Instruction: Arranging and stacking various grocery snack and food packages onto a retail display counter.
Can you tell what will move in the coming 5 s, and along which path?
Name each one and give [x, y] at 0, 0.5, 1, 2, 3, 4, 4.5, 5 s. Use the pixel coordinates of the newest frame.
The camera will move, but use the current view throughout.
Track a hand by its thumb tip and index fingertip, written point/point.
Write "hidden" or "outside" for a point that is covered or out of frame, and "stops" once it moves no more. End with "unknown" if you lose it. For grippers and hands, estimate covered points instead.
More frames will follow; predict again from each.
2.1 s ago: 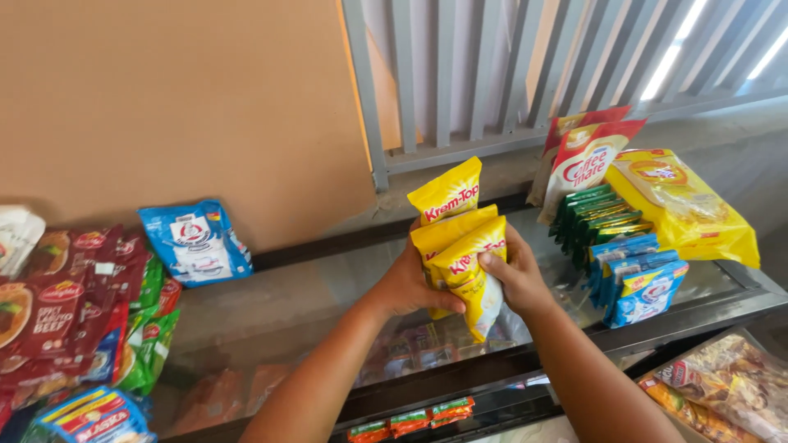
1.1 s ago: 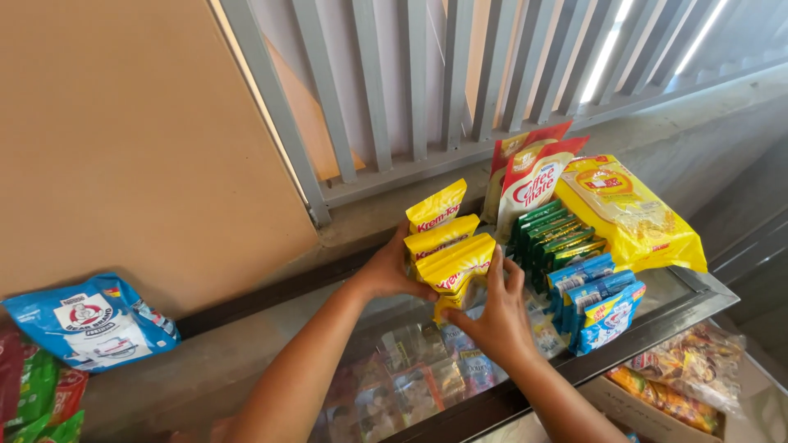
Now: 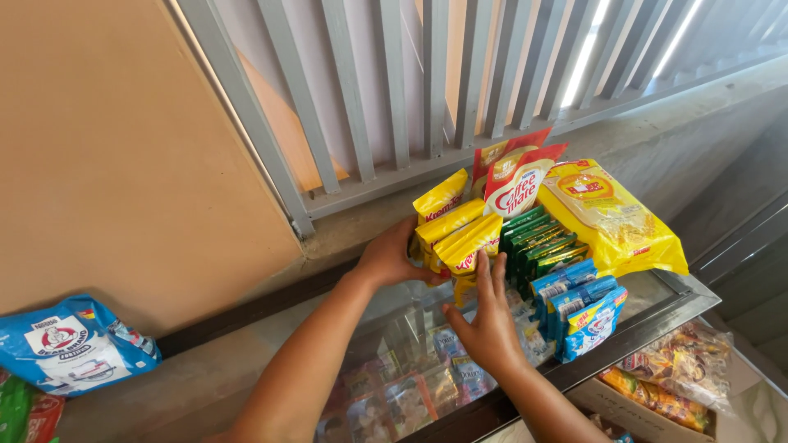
blue Bear Brand milk pouch: [71, 347] [71, 347] [71, 347] [71, 347] [94, 341] [323, 371] [385, 286] [379, 233]
left hand: [439, 283]/[430, 216] [439, 238]/[446, 188] [458, 285]/[433, 196] [403, 308]/[370, 258] [67, 323]/[72, 315] [295, 441]/[266, 349] [381, 321]/[356, 289] [384, 257]/[358, 242]
right hand: [446, 308]/[487, 249] [447, 294]/[490, 243] [446, 302]/[487, 250] [405, 356]/[438, 300] [187, 435]/[194, 382] [346, 374]/[346, 361] [471, 317]/[498, 290] [460, 302]/[478, 255]

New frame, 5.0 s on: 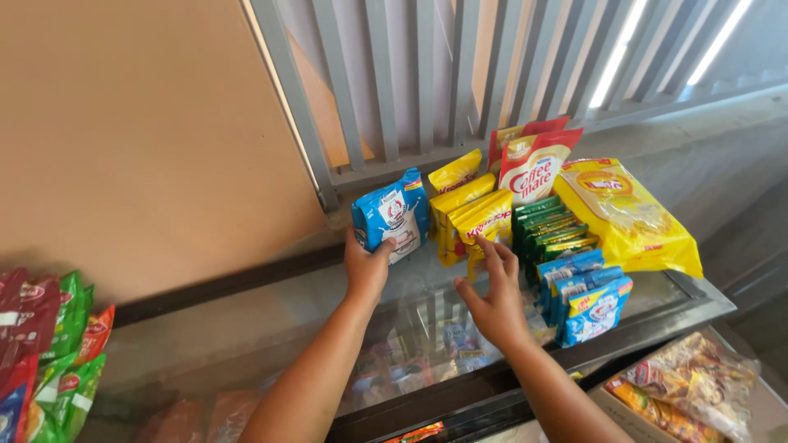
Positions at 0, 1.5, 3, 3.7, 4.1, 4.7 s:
blue Bear Brand milk pouch: [392, 217] [399, 196] [292, 233] stops
bunch of blue Alaska sachets: outside outside outside outside [201, 372] [241, 359]
left hand: [394, 238]/[372, 223] [384, 225]/[364, 201] outside outside [144, 401]/[122, 377] [205, 380]/[174, 337]
right hand: [459, 282]/[479, 239] [447, 284]/[464, 232] [180, 415]/[166, 396] outside/[43, 429] [163, 398]/[167, 369] [211, 380]/[213, 350]

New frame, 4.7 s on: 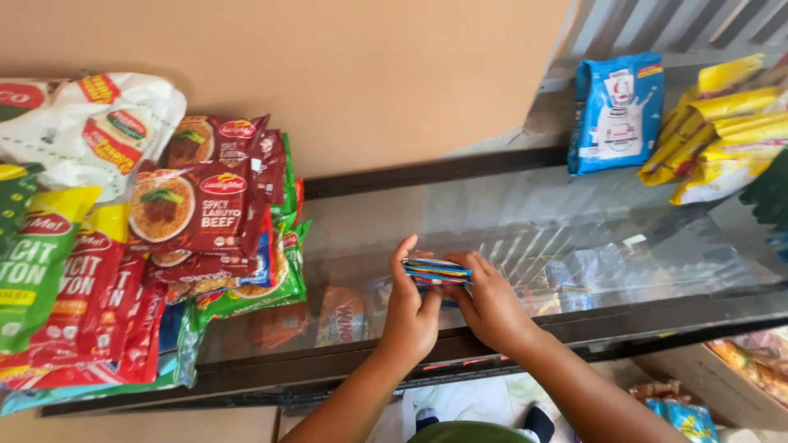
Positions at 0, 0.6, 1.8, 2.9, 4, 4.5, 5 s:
bunch of blue Alaska sachets: [437, 272] [512, 286] outside outside hidden hidden hidden
left hand: [435, 286]/[410, 239] [495, 290]/[490, 250] [778, 216]/[753, 189] outside/[768, 204] [526, 226]/[521, 229] [283, 297]/[236, 284] [250, 298]/[150, 301]
right hand: [448, 287]/[450, 259] [511, 287]/[513, 263] outside outside [551, 279]/[533, 250] [400, 286]/[381, 267] [263, 237]/[268, 205]

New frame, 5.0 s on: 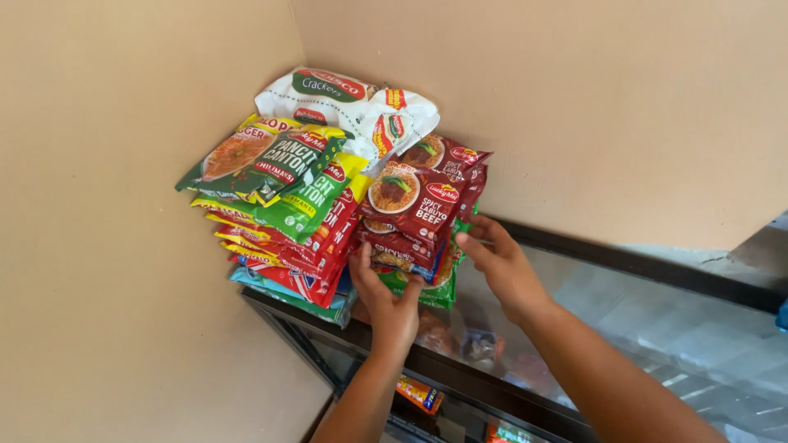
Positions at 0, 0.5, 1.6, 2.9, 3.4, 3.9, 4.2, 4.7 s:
stack of red spicy beef noodle packs: [411, 209] [424, 205] [542, 260] outside outside [777, 317] [739, 298] [742, 297]
left hand: [422, 278]/[366, 244] [405, 271]/[364, 237] [489, 273]/[486, 244] outside outside/[724, 321] [777, 357]/[737, 239] [719, 322]/[708, 237] [723, 315]/[700, 235]
right hand: [462, 238]/[466, 219] [436, 219]/[445, 205] [569, 287]/[568, 261] outside outside outside [770, 333]/outside [774, 325]/outside

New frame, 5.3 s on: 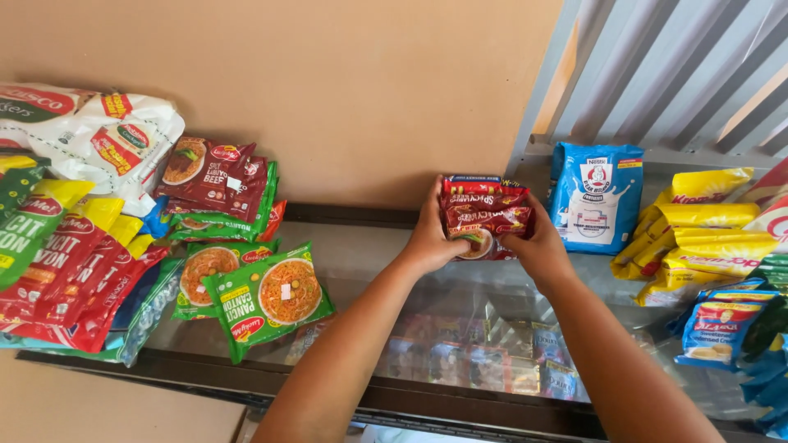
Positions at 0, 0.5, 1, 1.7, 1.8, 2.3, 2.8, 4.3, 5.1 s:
green Pancit Canton noodle pack: [268, 300] [268, 300] [268, 300] [268, 300] [259, 299] [298, 302] [294, 271] [395, 210] [394, 205]
green Pancit Canton noodle pack: [217, 276] [217, 276] [217, 276] [217, 276] [217, 276] [238, 277] [281, 304] [400, 176] [408, 173]
left hand: [467, 242]/[438, 176] [468, 246]/[428, 180] [469, 251]/[421, 190] [258, 299]/[235, 266] [216, 299]/[187, 270] [194, 306]/[184, 306] [238, 310]/[205, 260] [379, 233]/[358, 180] [386, 225]/[350, 179]
right hand: [502, 239]/[525, 193] [500, 245]/[545, 189] [504, 244]/[532, 197] [325, 299]/[333, 253] [302, 296]/[317, 252] [313, 304]/[312, 291] [311, 279]/[312, 265] [382, 261]/[384, 218] [387, 264]/[391, 223]

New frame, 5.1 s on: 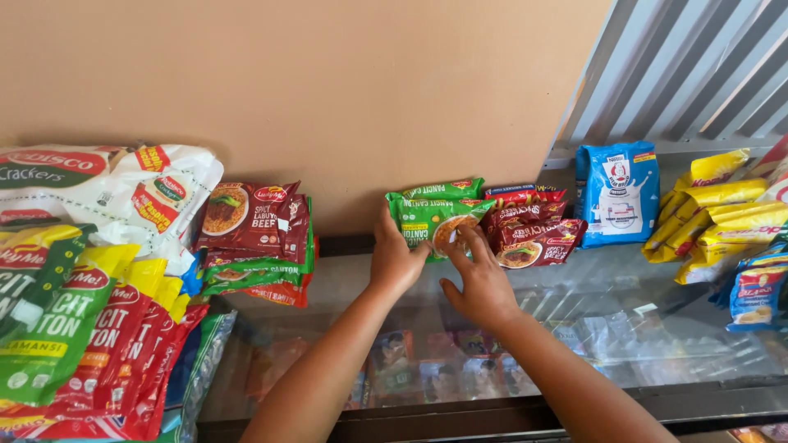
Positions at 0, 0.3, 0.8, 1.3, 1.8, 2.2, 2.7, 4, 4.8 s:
pair of red spicy beef noodle packs: [254, 218] [254, 218] [254, 218] [237, 238] [274, 238] [414, 266] [535, 287] [548, 259] [573, 281]
left hand: [431, 245]/[387, 205] [422, 256]/[399, 204] [304, 256]/[270, 226] [224, 278]/[159, 257] [271, 272]/[188, 244] [386, 301]/[353, 259] [524, 318]/[504, 257] [535, 285]/[479, 236] [350, 279]/[310, 255]
right hand: [445, 283]/[445, 241] [447, 283]/[451, 244] [369, 264]/[370, 244] [256, 250]/[286, 214] [287, 242]/[294, 219] [429, 282]/[436, 239] [550, 303]/[551, 260] [552, 280]/[580, 221] [469, 323]/[456, 270]

